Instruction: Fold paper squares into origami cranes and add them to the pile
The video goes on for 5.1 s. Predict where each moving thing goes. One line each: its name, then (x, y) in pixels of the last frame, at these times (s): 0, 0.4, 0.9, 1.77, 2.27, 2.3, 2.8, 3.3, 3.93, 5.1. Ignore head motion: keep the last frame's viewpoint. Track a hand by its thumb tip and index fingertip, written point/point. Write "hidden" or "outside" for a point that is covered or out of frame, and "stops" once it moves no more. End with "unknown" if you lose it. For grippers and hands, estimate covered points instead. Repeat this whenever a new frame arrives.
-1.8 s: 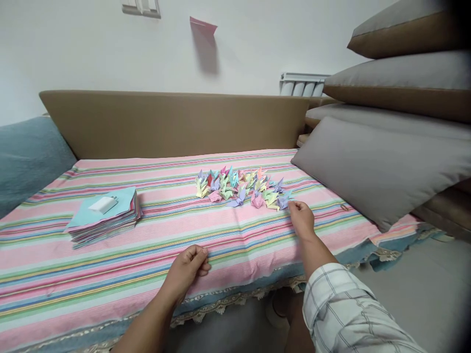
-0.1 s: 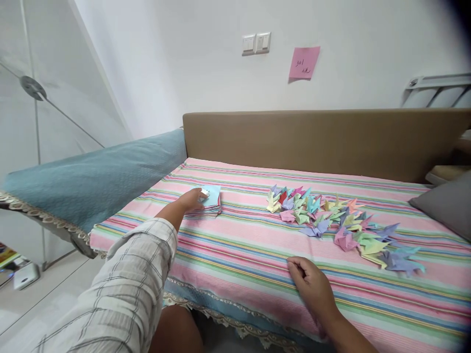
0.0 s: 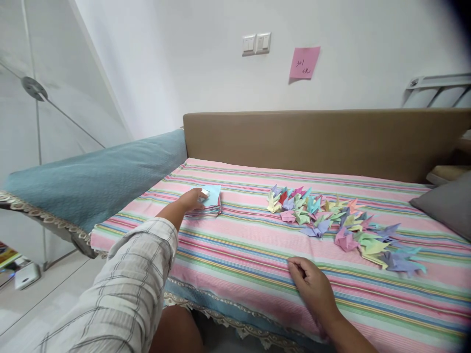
light blue paper square: (210, 195) (210, 195) (210, 192) (210, 193) (209, 191) (209, 191) (207, 183) (215, 195) (217, 200) (203, 187)
small white eraser: (205, 192) (205, 192) (205, 192) (206, 193) (206, 192) (206, 192) (203, 182) hidden hidden hidden
left hand: (203, 208)/(207, 198) (205, 210)/(207, 199) (206, 210)/(207, 200) (208, 209)/(208, 201) (206, 203)/(207, 200) (206, 202)/(207, 200) (204, 189)/(205, 189) (206, 190)/(202, 190) (205, 197)/(202, 197) (190, 186)/(189, 186)

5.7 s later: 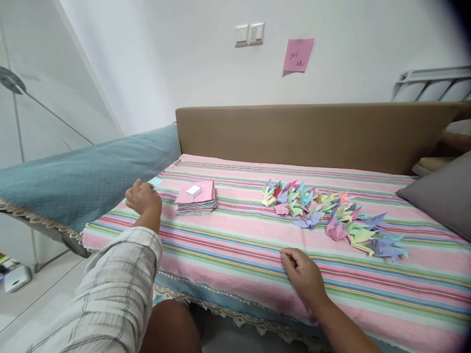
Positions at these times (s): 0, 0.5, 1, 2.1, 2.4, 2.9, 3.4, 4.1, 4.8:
light blue paper square: (153, 183) (147, 209) stops
left hand: (152, 191)/(153, 189) (168, 199)/(166, 196) (204, 203)/(202, 194) (204, 203)/(201, 193) (203, 200)/(200, 193) (204, 203)/(200, 193) (203, 204)/(201, 197) (202, 202)/(200, 196) (200, 199)/(200, 198)

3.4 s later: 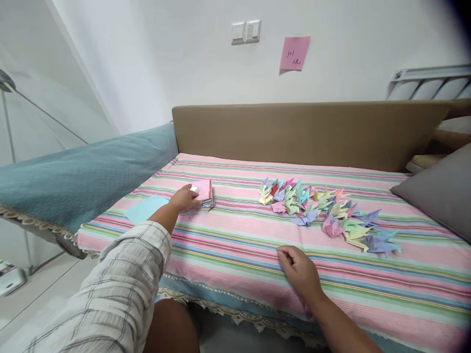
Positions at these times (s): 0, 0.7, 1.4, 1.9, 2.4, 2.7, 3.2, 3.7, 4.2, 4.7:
pink paper square: (202, 189) (202, 189) (200, 186) (195, 170) (206, 187) (207, 181) (269, 234) (274, 252) (268, 247) (268, 243)
left hand: (201, 203)/(199, 197) (200, 202)/(198, 195) (198, 198)/(198, 197) (190, 172)/(190, 174) (199, 189)/(196, 190) (198, 178)/(199, 178) (255, 247)/(258, 246) (257, 272)/(265, 259) (242, 252)/(244, 242) (242, 246)/(236, 250)
right hand: (281, 253)/(277, 254) (281, 253)/(278, 254) (281, 253)/(278, 254) (281, 253)/(278, 254) (281, 253)/(278, 254) (281, 253)/(278, 254) (285, 253)/(287, 239) (292, 262)/(278, 251) (295, 258)/(284, 250) (291, 254)/(289, 256)

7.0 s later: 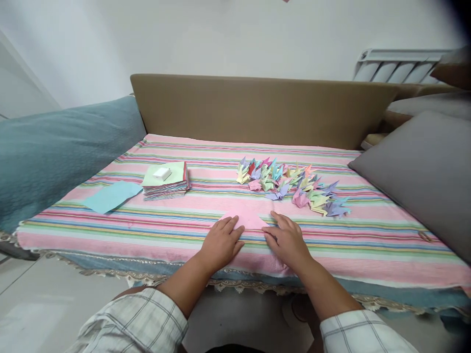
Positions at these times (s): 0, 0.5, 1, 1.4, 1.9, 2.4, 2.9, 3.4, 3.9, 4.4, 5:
pink paper square: (245, 216) (245, 215) (242, 216) (240, 216) (239, 216) (239, 216) (242, 215) (241, 224) (240, 230) (240, 220) (246, 226)
left hand: (242, 243)/(244, 228) (242, 242)/(244, 228) (233, 245)/(236, 228) (215, 238)/(216, 233) (211, 235)/(210, 235) (216, 228)/(213, 227) (220, 226)/(222, 220) (212, 228)/(220, 230) (219, 230)/(225, 230) (242, 252)/(246, 249) (224, 233)/(230, 235)
right hand: (267, 233)/(262, 230) (273, 229)/(267, 226) (259, 239)/(249, 231) (259, 238)/(249, 231) (259, 239)/(249, 231) (259, 239)/(249, 231) (262, 232)/(259, 219) (264, 228)/(258, 229) (259, 235)/(258, 233) (262, 231)/(259, 228) (261, 239)/(260, 245)

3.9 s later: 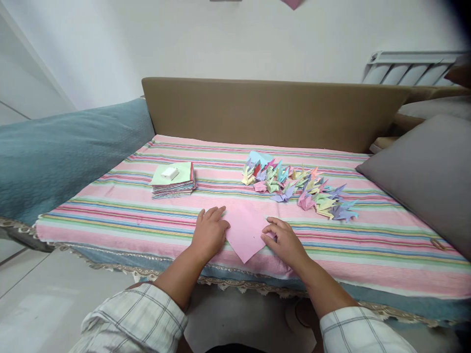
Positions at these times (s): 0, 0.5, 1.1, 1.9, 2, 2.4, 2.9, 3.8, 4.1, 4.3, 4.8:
pink paper square: (245, 229) (245, 220) (251, 226) (248, 231) (247, 231) (247, 226) (244, 224) (244, 220) (245, 217) stops
left hand: (225, 229)/(230, 229) (247, 252)/(251, 248) (229, 232)/(235, 234) (222, 233)/(228, 233) (221, 233)/(226, 233) (221, 231)/(222, 235) (219, 231)/(220, 235) (223, 224)/(215, 231) (223, 223)/(214, 229) (221, 223)/(214, 226) (250, 254)/(250, 229)
right hand: (264, 235)/(263, 233) (267, 232)/(264, 229) (266, 239)/(265, 245) (263, 249)/(260, 230) (263, 248)/(261, 230) (268, 239)/(264, 229) (270, 234)/(265, 232) (270, 229)/(271, 234) (269, 225)/(273, 234) (269, 224)/(275, 234) (268, 225)/(270, 223)

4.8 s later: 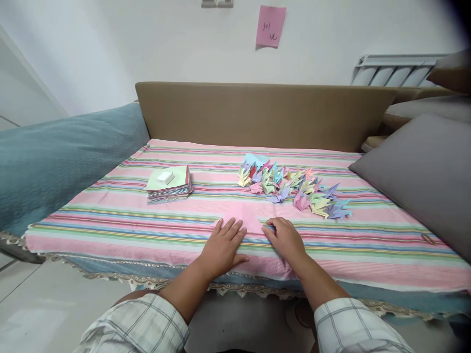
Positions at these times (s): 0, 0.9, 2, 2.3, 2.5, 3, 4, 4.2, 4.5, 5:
pink paper square: (244, 218) (243, 220) (243, 219) (243, 228) (243, 237) (243, 238) (245, 226) (247, 218) (251, 222) (245, 228)
left hand: (247, 257)/(247, 231) (233, 255)/(237, 230) (213, 228)/(222, 222) (210, 232)/(220, 232) (212, 233)/(220, 235) (220, 251)/(223, 225) (221, 224)/(221, 226) (222, 220)/(219, 224) (229, 218)/(220, 224) (228, 221)/(222, 226)
right hand: (265, 227)/(267, 225) (266, 238)/(264, 235) (269, 234)/(265, 228) (276, 236)/(265, 234) (272, 234)/(265, 235) (265, 241)/(261, 231) (270, 232)/(263, 226) (274, 225)/(270, 225) (277, 218)/(278, 209) (250, 238)/(245, 228)

